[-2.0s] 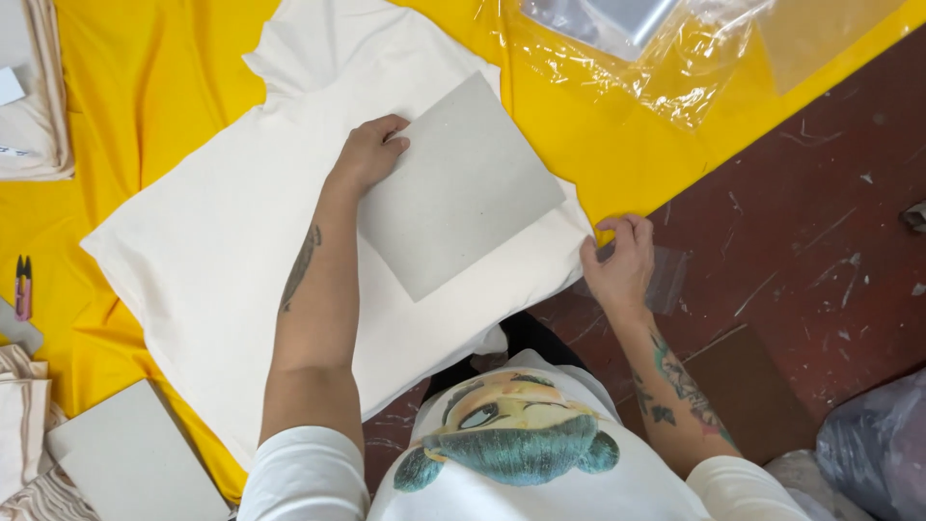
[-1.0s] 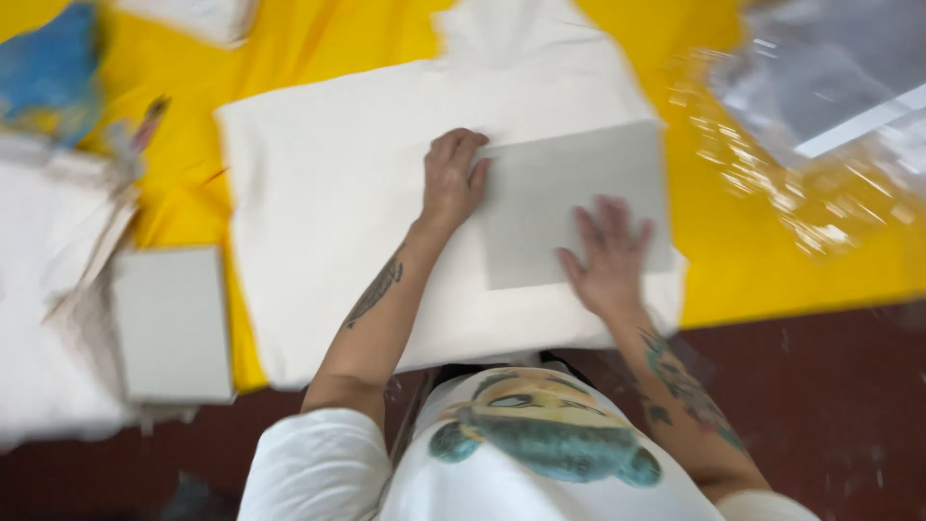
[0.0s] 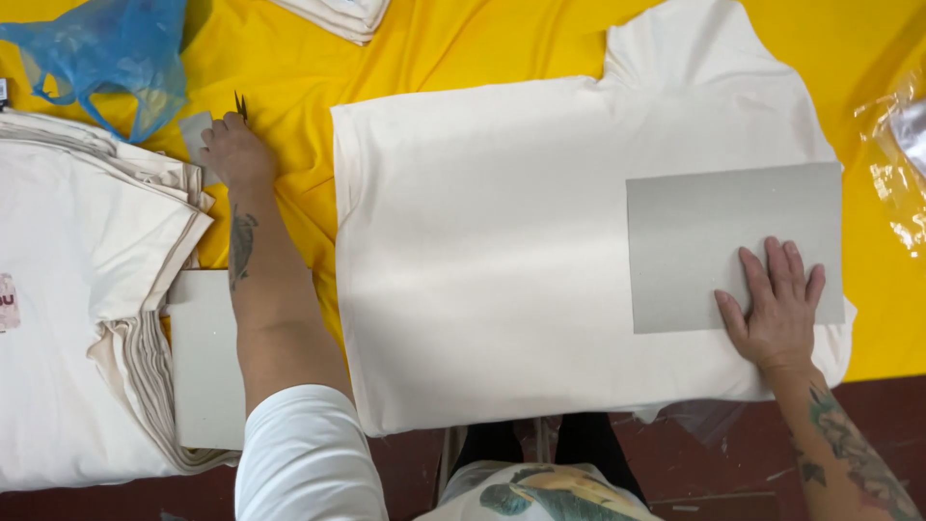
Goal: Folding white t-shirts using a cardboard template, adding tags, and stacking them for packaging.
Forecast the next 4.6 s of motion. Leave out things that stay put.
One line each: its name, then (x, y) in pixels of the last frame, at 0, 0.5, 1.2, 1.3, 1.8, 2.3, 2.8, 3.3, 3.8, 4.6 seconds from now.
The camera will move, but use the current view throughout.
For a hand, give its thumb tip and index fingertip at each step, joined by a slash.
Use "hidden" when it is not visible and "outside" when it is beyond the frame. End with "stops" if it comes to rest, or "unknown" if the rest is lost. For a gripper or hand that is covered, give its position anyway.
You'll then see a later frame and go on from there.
grey cardboard template: (735, 247) (735, 247) (735, 247) (735, 247) (735, 247) (735, 247) (735, 247) (714, 250) (701, 237) (752, 253)
pink thread snips: (239, 119) (548, 205) (823, 279) (821, 284) (813, 304) (813, 305) (834, 312) outside stops
left hand: (247, 132)/(236, 119) (552, 214)/(551, 191) (848, 299)/(853, 276) (845, 303)/(850, 281) (842, 320)/(841, 301) (847, 321)/(849, 303) (874, 339)/(871, 312) (652, 274)/(635, 245) (614, 283)/(593, 254) (647, 284)/(634, 267)
right hand: (721, 296)/(745, 252) (817, 296)/(838, 273) (850, 322)/(846, 309) (862, 321)/(855, 310) (892, 327)/(896, 293) (883, 325)/(887, 291) outside (850, 343)/(850, 322) (812, 355)/(829, 337) (748, 324)/(773, 288)

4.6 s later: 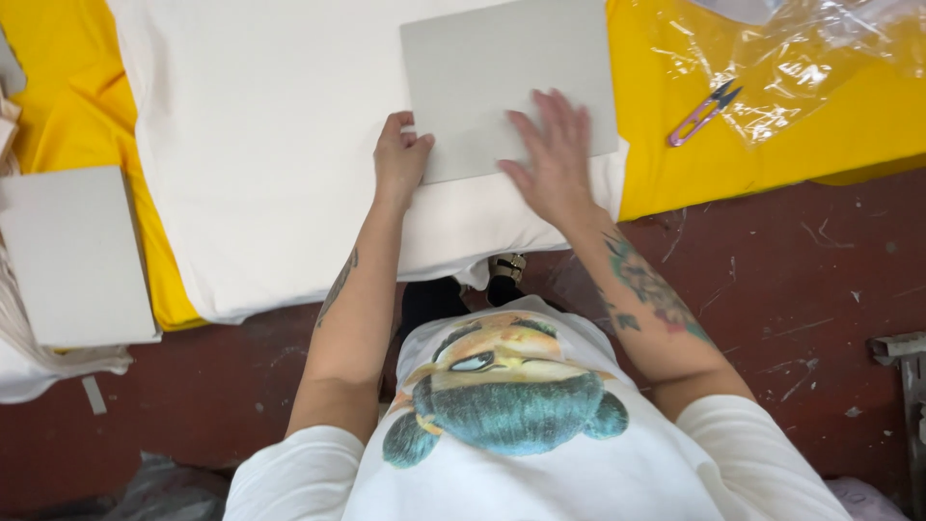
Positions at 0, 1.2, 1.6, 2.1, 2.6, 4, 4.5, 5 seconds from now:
white t-shirt: (369, 130) (369, 130) (369, 130) (378, 97) (379, 105) (389, 159) stops
left hand: (427, 138)/(417, 123) (430, 154)/(421, 138) (419, 125)/(402, 105) outside (566, 15)/(569, 10) (504, 154)/(514, 130) (319, 82)/(339, 64) unknown
right hand: (503, 159)/(512, 115) (499, 110)/(508, 76) (503, 96)/(508, 64) (498, 96)/(508, 57) (493, 97)/(503, 61) (568, 61)/(579, 25) (516, 62)/(530, 64) (520, 60)/(519, 56)

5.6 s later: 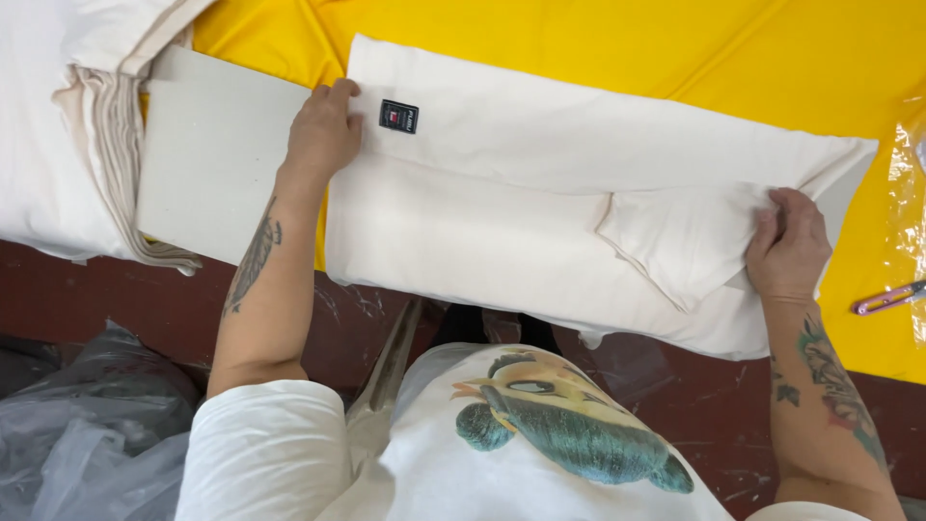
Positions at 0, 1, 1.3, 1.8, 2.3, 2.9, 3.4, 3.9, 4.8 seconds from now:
white t-shirt: (572, 203) (585, 200) (584, 199) (589, 202) (609, 217) (605, 221) (620, 193) (593, 194) (582, 181)
left hand: (349, 116)/(353, 96) (353, 18)/(357, 4) (364, 45)/(368, 34) (477, 95)/(490, 69) (604, 307)/(617, 308) (656, 373)/(626, 362) (728, 186)/(749, 194) (434, 282)/(444, 250) (345, 147)/(338, 154)
right hand: (774, 211)/(780, 191) (742, 213)/(797, 190) (737, 214)/(796, 192) (745, 215)/(795, 199) (749, 215)/(804, 209) (828, 226)/(827, 213) (775, 248)/(795, 223) (795, 222)/(810, 222) (805, 212)/(813, 208)

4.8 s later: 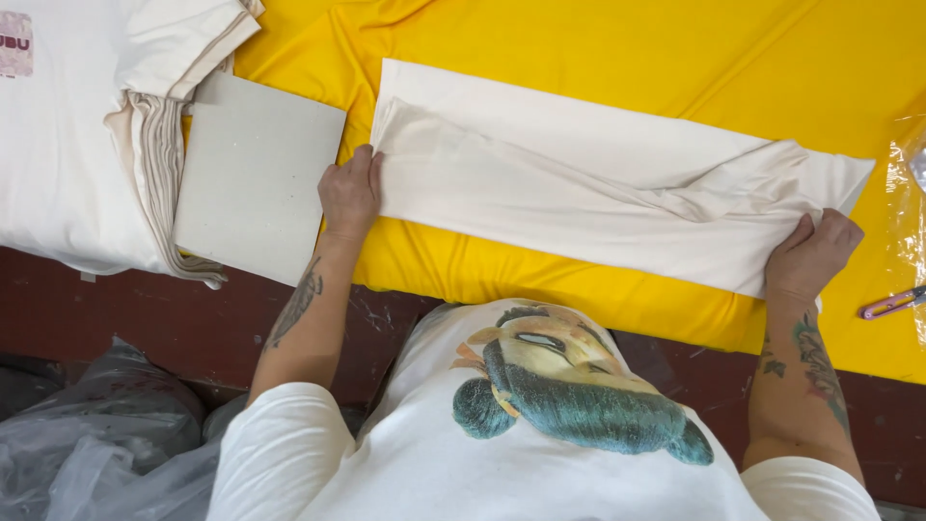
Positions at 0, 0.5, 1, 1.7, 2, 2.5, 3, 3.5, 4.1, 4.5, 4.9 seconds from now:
white t-shirt: (608, 188) (605, 177) (606, 179) (595, 181) (585, 182) (587, 178) (589, 175) (603, 181) (598, 177) (593, 183) (593, 183)
pink thread snips: (893, 302) (893, 302) (893, 302) (893, 302) (893, 302) (893, 302) (893, 302) (893, 302) (893, 302) (908, 297) outside
left hand: (382, 159)/(374, 166) (372, 206)/(350, 180) (390, 131)/(400, 107) (725, 225)/(745, 178) (719, 156)/(726, 140) (740, 203)/(766, 193) (737, 190)/(757, 178) (648, 205)/(650, 182) (649, 231)/(653, 218) (639, 240)/(643, 230) (677, 259)/(683, 255)
right hand: (816, 215)/(822, 211) (819, 213)/(823, 209) (821, 214)/(824, 209) (814, 214)/(819, 212) (803, 207)/(813, 212) (806, 206)/(812, 201) (810, 194)/(827, 206) (657, 236)/(672, 218) (689, 232)/(687, 225) (877, 279)/(907, 291) outside

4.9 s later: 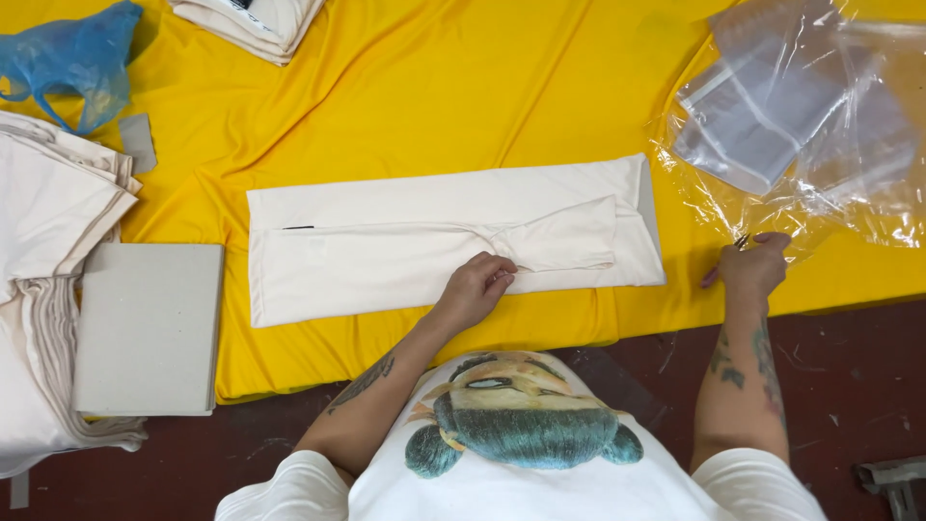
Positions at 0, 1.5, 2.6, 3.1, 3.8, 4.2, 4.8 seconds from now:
white t-shirt: (456, 242) (456, 242) (456, 242) (456, 242) (467, 240) (461, 236) (485, 223)
pink thread snips: (735, 255) (492, 274) (606, 270) (756, 242) stops
left hand: (510, 275)/(516, 271) (491, 277)/(492, 264) (575, 293)/(588, 247) (377, 236)/(378, 217) (266, 240)/(264, 234) (259, 244)/(251, 240) (327, 232)/(335, 207)
right hand: (731, 250)/(756, 237) (522, 266)/(533, 256) (621, 262)/(614, 267) (574, 224)/(594, 191) (579, 215)/(589, 206) (472, 227)/(480, 222) (470, 314)/(475, 272)

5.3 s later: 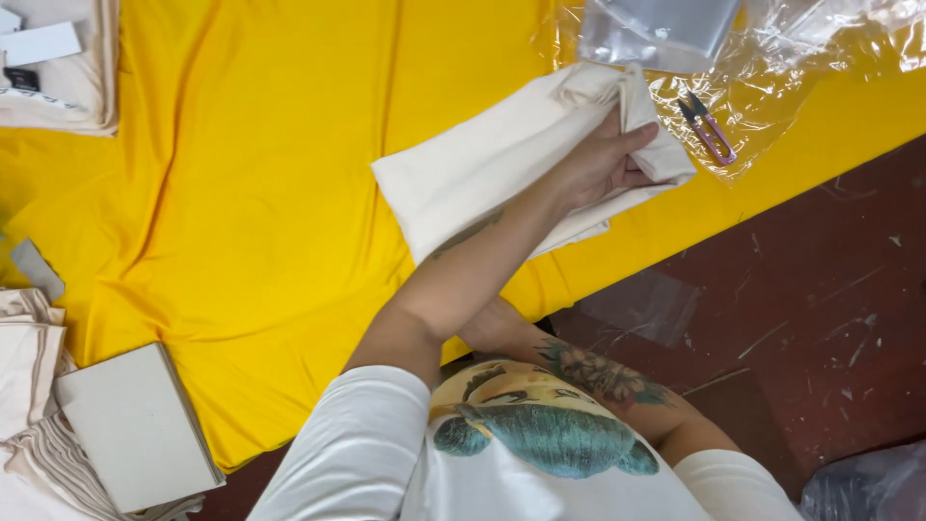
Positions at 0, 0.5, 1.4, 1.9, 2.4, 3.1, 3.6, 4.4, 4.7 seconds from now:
white t-shirt: (521, 162) (537, 158) (538, 167) (541, 158) (435, 249) (383, 252) (391, 250) (388, 254) (385, 264)
hang tags on string: hidden hidden hidden hidden (514, 146) (453, 202) (444, 208) (302, 291) (302, 291)
left hand: (658, 130)/(643, 91) (689, 128)/(672, 64) (471, 228)/(466, 208) (444, 188)/(437, 177) (312, 355)/(338, 343) (289, 333)/(260, 312) (423, 274)/(415, 242) (249, 353)/(217, 350) (407, 252)/(390, 240)
right hand: (443, 316)/(441, 296) (470, 306)/(467, 286) (498, 219)/(504, 174) (523, 193)/(554, 147) (599, 185)/(548, 167) (504, 201)/(512, 200) (500, 214)/(506, 212) (489, 219)/(518, 195) (473, 237)/(487, 201)

